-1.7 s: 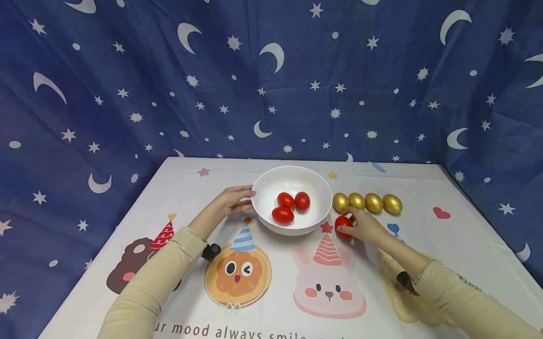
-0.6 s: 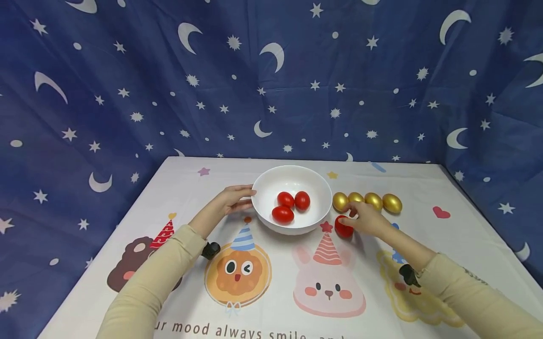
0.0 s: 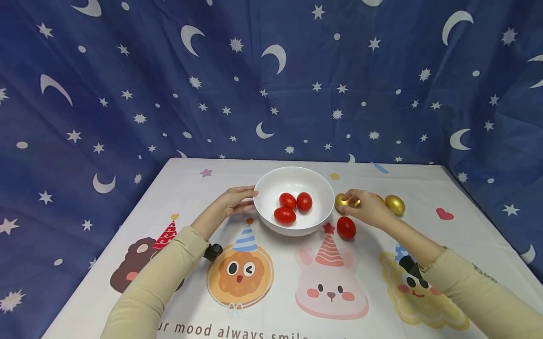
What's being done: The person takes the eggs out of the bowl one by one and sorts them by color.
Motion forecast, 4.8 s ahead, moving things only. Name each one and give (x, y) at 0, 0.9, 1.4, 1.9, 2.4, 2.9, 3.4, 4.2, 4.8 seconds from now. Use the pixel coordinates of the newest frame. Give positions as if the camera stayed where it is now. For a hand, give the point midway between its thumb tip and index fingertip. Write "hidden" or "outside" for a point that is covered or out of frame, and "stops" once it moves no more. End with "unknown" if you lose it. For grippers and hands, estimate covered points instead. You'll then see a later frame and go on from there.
right hand: (340, 206) (318, 203) (307, 201) (302, 199) (301, 197) (299, 199) (298, 202) (300, 193) (306, 193)

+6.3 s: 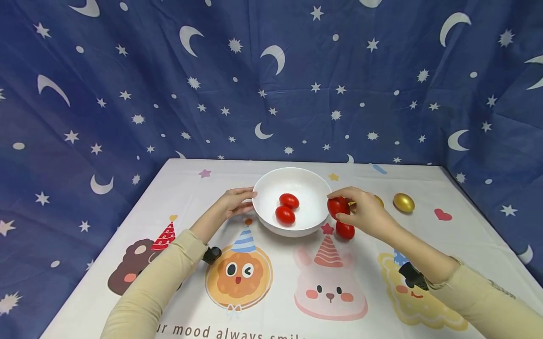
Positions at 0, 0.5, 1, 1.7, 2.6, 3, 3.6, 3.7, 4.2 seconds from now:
red egg: (338, 207) (361, 213) (371, 218) (366, 227) stops
right hand: (333, 207) (355, 210) (364, 216) (361, 222) (358, 224) (367, 213) (396, 193) (398, 194) (393, 203)

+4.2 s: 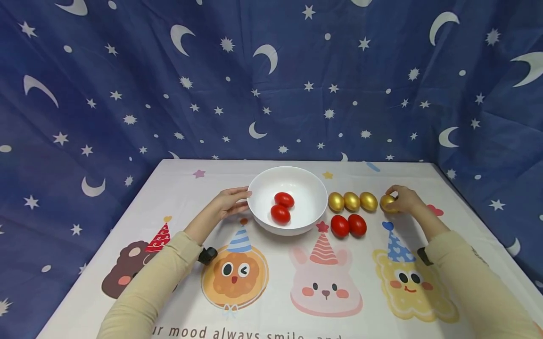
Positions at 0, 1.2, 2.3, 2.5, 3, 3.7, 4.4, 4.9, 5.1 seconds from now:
right hand: (386, 200) (382, 200) (354, 191) (348, 190) (329, 193) (299, 202) (283, 192) (276, 190) (274, 193)

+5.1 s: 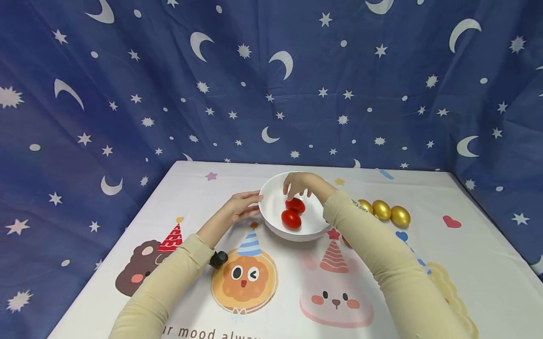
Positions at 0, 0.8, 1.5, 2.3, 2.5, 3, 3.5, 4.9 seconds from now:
red egg: (295, 205) (297, 205) (295, 199) (301, 195) (302, 198) (306, 200) (312, 208) (341, 216)
right hand: (285, 198) (288, 206) (286, 198) (293, 193) (294, 197) (299, 201) (305, 207) (334, 217)

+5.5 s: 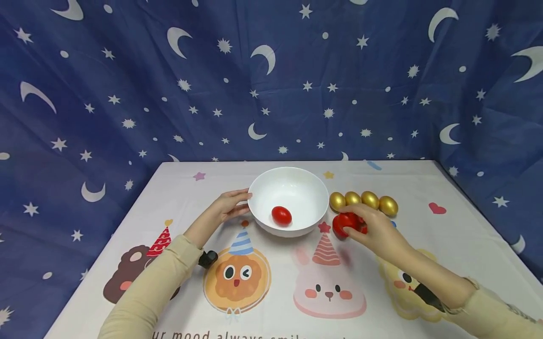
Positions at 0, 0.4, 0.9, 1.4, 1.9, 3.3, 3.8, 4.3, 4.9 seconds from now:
red egg: (345, 223) (357, 227) (374, 230) (379, 227) stops
right hand: (342, 222) (351, 225) (366, 226) (374, 222) (373, 220) (374, 214) (369, 205) (356, 203) (339, 199)

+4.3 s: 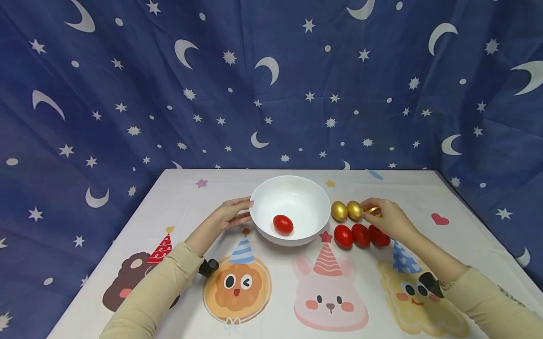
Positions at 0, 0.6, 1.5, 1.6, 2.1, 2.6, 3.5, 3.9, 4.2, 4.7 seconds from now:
right hand: (358, 212) (341, 208) (291, 203) (287, 204) (275, 210) (272, 218) stops

